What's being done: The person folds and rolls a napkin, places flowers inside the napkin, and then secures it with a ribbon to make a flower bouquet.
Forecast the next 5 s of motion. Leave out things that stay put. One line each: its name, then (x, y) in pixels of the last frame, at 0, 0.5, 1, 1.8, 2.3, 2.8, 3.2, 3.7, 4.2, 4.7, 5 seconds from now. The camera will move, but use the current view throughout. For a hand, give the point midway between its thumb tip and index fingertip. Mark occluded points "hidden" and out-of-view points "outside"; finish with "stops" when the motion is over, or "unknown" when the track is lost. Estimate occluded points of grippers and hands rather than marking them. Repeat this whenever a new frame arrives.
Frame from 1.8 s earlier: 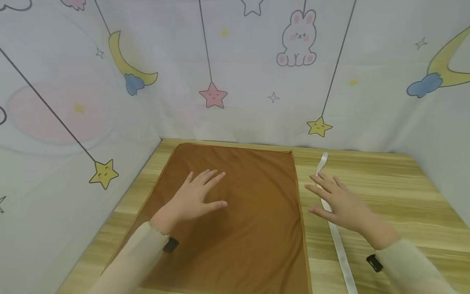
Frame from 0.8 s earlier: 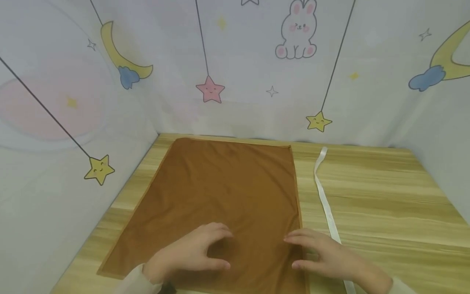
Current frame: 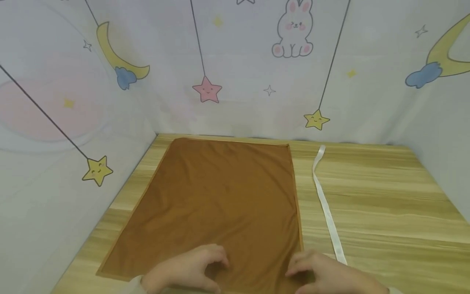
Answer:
left hand: (222, 276) (214, 280) (213, 280) (214, 281) (216, 281) (214, 268) (208, 250) (206, 239) (204, 226) (207, 204) (209, 197)
right hand: (285, 281) (290, 290) (292, 289) (293, 286) (288, 257) (279, 229) (270, 208) (269, 198) (260, 182) (248, 169) (243, 163)

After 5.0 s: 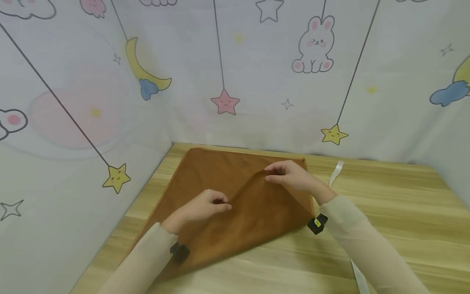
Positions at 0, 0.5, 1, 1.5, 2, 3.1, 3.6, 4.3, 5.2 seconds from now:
brown satin napkin: (232, 213) (229, 209) (227, 206) (224, 203) (221, 202) (216, 195) (211, 189) (207, 188) (204, 189)
left hand: (225, 208) (222, 197) (216, 192) (210, 188) (204, 183) (190, 178) (184, 164) (178, 164) (178, 170)
right hand: (261, 175) (254, 167) (247, 164) (238, 158) (229, 151) (213, 148) (205, 134) (201, 137) (202, 146)

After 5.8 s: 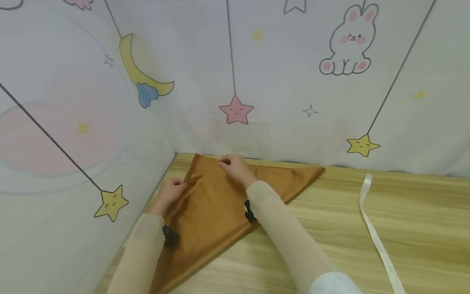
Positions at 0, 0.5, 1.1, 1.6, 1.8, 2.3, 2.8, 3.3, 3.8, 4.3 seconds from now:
left hand: (182, 186) (175, 190) (170, 189) (192, 238) (198, 255) (192, 265) (183, 271) (172, 275) (159, 281) (149, 286)
right hand: (215, 163) (224, 169) (227, 181) (206, 224) (203, 241) (205, 250) (221, 240) (245, 221) (269, 201) (290, 183)

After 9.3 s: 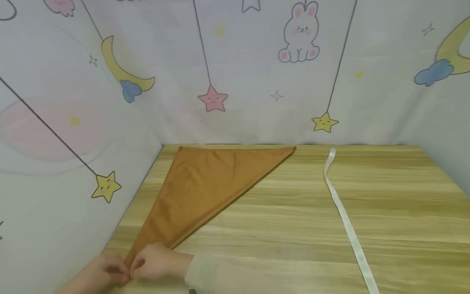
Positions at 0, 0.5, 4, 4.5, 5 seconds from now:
right hand: (130, 270) (130, 271) (140, 261) stops

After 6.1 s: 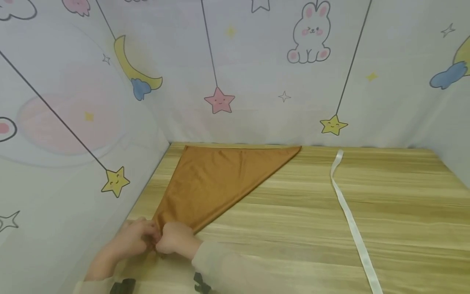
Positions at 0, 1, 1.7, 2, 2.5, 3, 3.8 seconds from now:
left hand: (153, 242) (161, 238) (163, 237) (162, 238) (166, 235) (167, 233) (168, 232)
right hand: (160, 245) (169, 239) (166, 245) (167, 243) (170, 245) (173, 244) (174, 242)

